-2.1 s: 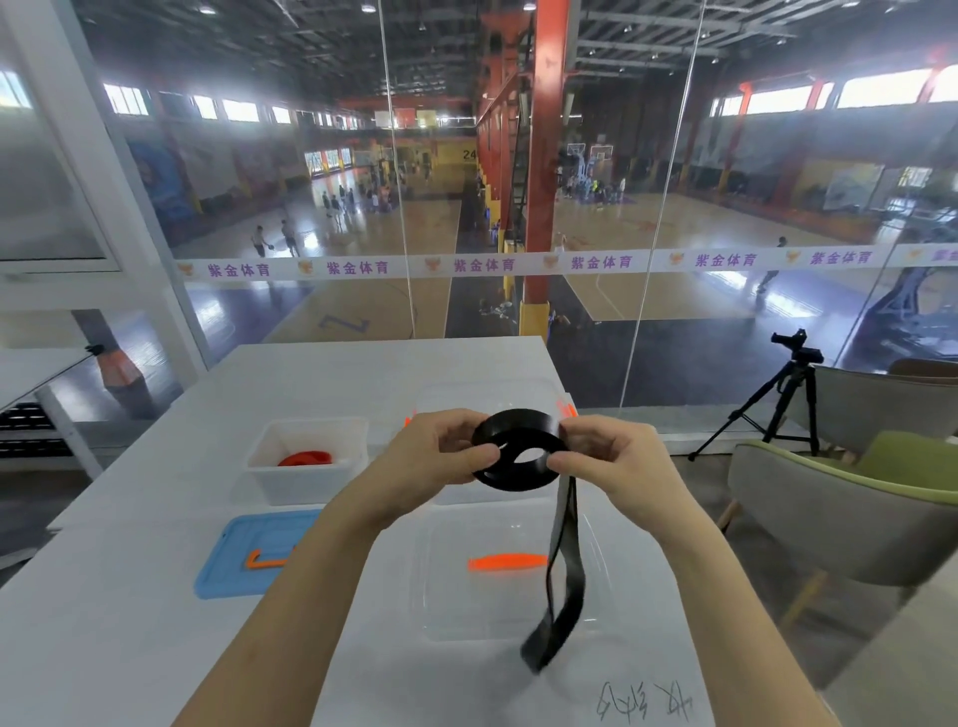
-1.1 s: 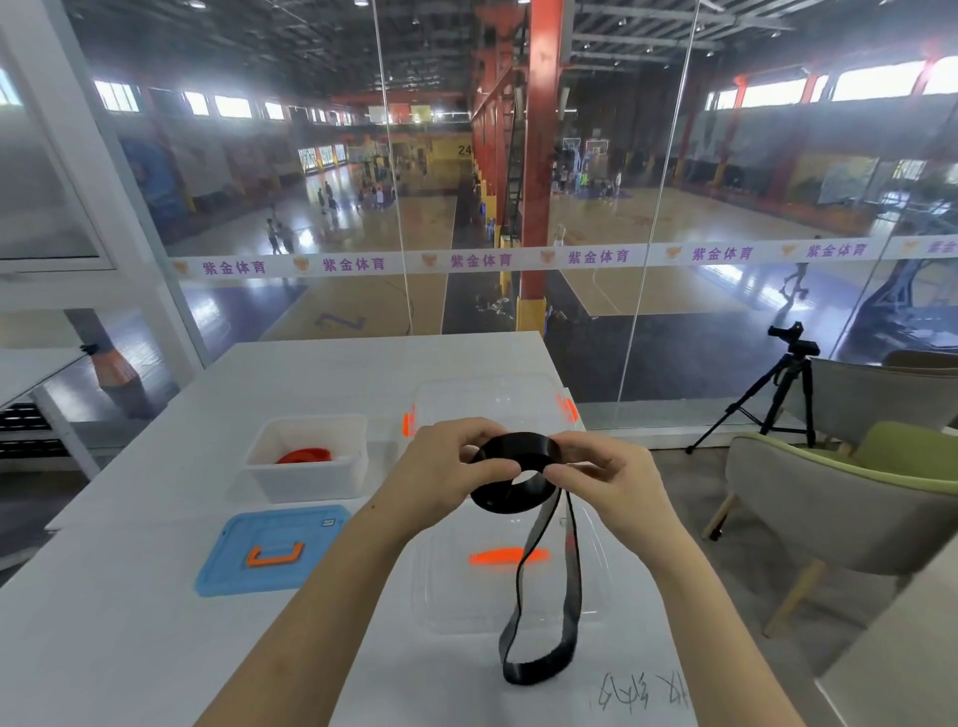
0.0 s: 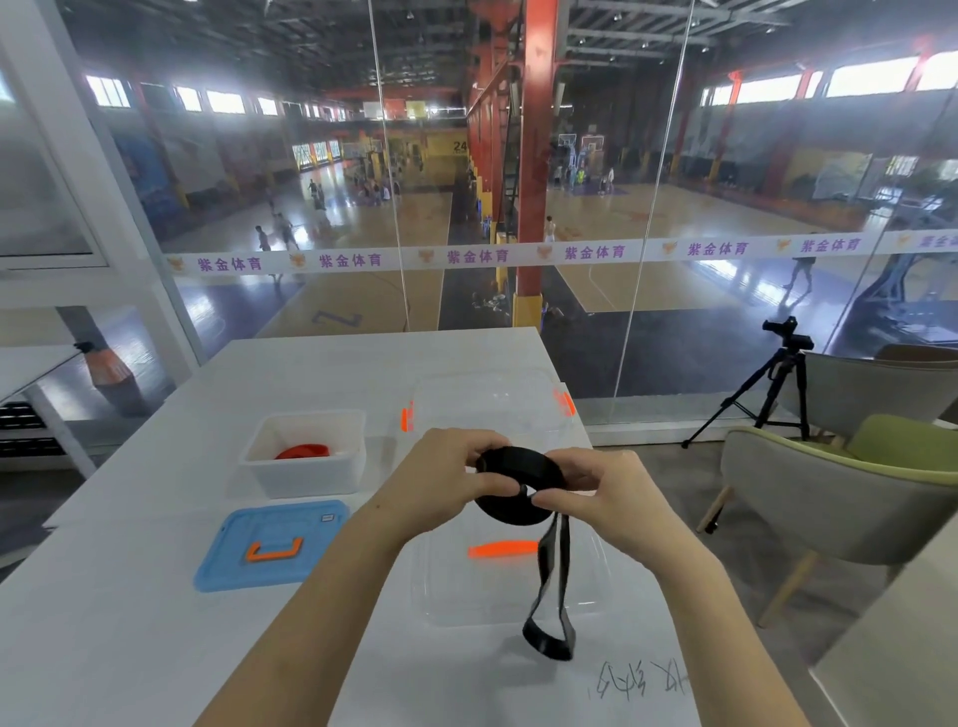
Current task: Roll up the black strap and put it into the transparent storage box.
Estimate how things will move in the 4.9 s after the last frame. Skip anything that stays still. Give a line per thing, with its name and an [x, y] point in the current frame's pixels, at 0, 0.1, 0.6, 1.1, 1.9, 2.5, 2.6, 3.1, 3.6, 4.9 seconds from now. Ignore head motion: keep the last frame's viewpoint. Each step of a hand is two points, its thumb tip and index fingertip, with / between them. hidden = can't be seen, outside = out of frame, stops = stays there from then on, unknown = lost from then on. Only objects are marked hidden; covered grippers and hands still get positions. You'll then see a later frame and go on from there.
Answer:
black strap: [522, 498] [525, 495] [523, 516] [531, 514] [534, 524] [544, 521] [540, 517] [548, 519] [552, 513] [558, 520]
left hand: [515, 481]/[518, 464] [511, 475]/[518, 456] [514, 498]/[521, 463] [502, 497]/[509, 479] [528, 513]/[536, 489] [524, 505]/[530, 468] [528, 501]/[533, 485] [521, 511]/[533, 475] [520, 498]/[533, 472] [528, 498]/[535, 458]
right hand: [538, 497]/[530, 470] [541, 491]/[533, 463] [539, 518]/[535, 496] [552, 516]/[545, 492] [544, 518]/[540, 502] [557, 515]/[549, 497] [552, 513]/[545, 496] [558, 508]/[553, 496] [568, 514]/[563, 488] [576, 513]/[575, 474]

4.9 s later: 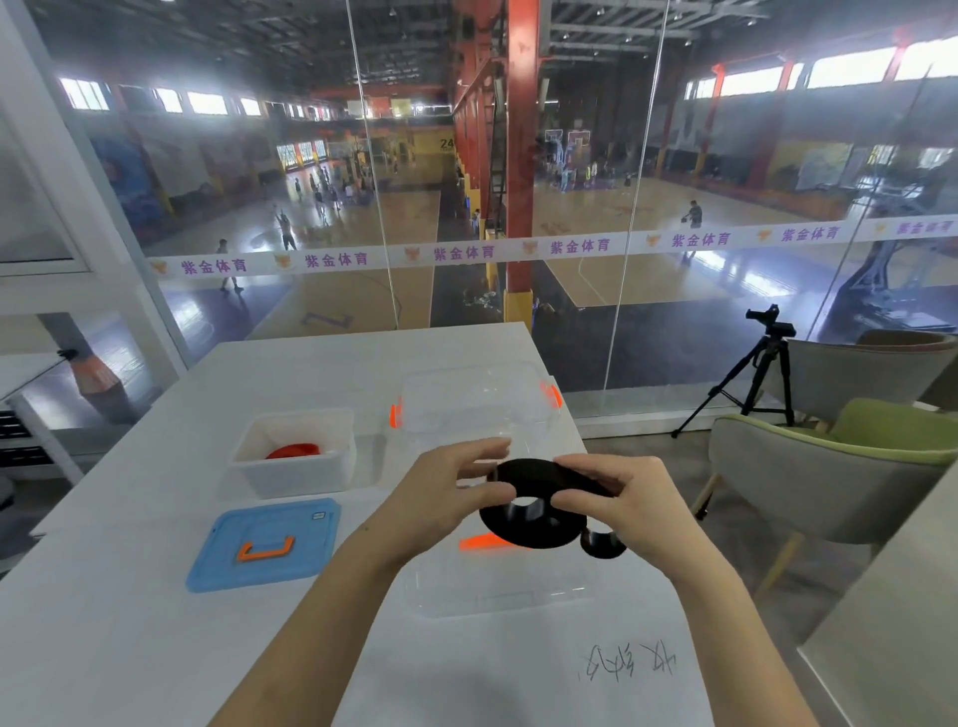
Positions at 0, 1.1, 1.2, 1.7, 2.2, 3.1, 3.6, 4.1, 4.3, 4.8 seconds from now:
black strap: [537, 505] [424, 518] [413, 499] [373, 456] [398, 432] [440, 418] [438, 435] stops
left hand: [507, 485]/[515, 445] [409, 494]/[422, 488] [395, 480]/[407, 475] [354, 445]/[365, 438] [381, 418]/[386, 420] [444, 420]/[400, 388] [442, 424]/[403, 389] [439, 417]/[409, 390] [435, 410]/[409, 389] [429, 479]/[421, 460]
right hand: [554, 497]/[553, 460] [454, 492]/[459, 475] [444, 474]/[447, 453] [395, 452]/[403, 420] [419, 430]/[421, 411] [451, 414]/[453, 415] [451, 431]/[453, 433] [451, 425]/[461, 422] [454, 411]/[457, 410] [493, 463]/[490, 454]

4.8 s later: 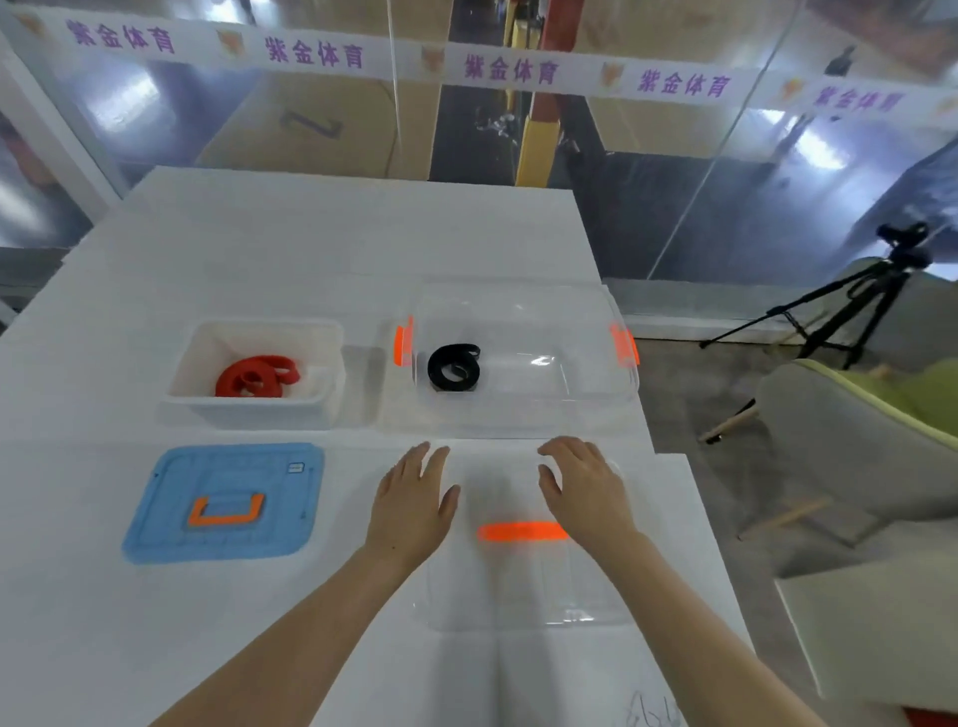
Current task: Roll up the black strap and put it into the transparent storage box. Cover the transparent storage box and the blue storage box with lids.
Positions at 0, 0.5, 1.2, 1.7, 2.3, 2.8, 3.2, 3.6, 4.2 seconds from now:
transparent lid with orange handle: [527, 534] [524, 537] [540, 530] [535, 397] [524, 341] stops
left hand: [453, 485]/[441, 446] [459, 555]/[425, 525] [456, 551]/[416, 518] [445, 406]/[410, 380] [485, 344]/[434, 321] [474, 375]/[427, 325] [482, 384]/[424, 324] [483, 383]/[426, 325] [414, 434]/[383, 407]
right hand: [549, 472]/[544, 455] [605, 561]/[619, 526] [636, 557]/[660, 521] [636, 425]/[654, 402] [598, 356]/[610, 341] [585, 363]/[600, 342] [581, 367]/[597, 341] [582, 369]/[597, 343] [471, 427]/[474, 404]

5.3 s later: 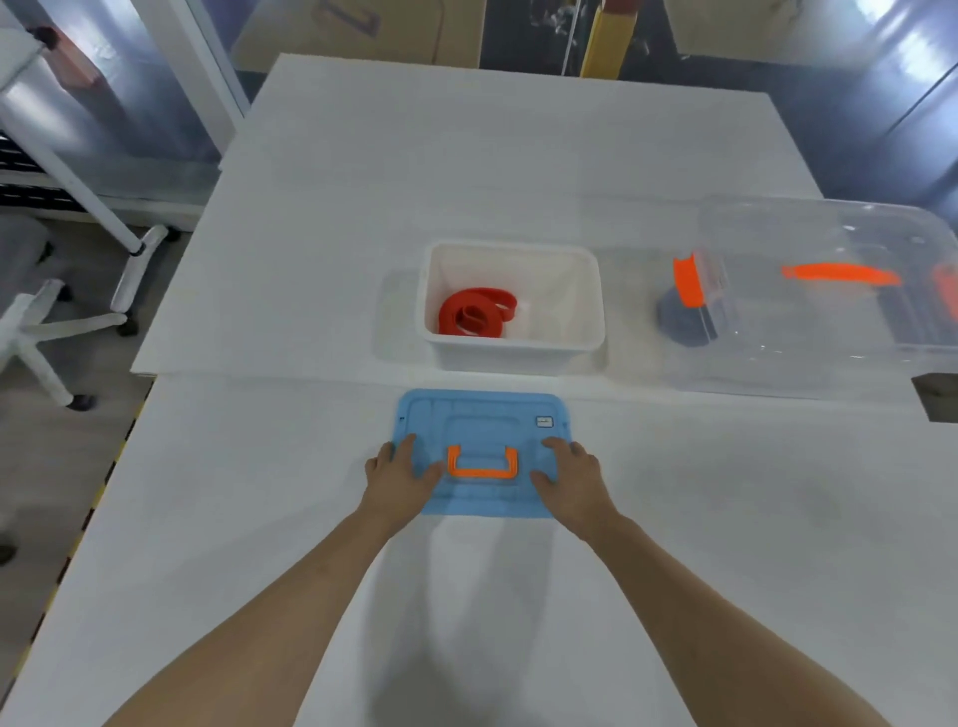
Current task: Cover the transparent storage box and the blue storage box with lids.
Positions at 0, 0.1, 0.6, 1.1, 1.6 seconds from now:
blue lid with orange handle: [482, 453] [483, 456] [516, 346] [510, 284] [511, 294]
left hand: [441, 462]/[411, 433] [438, 461]/[408, 433] [464, 370]/[423, 335] [475, 298]/[433, 283] [472, 336]/[422, 286]
right hand: [535, 471]/[546, 445] [537, 477]/[546, 452] [579, 384]/[593, 356] [556, 313]/[569, 294] [554, 328]/[567, 305]

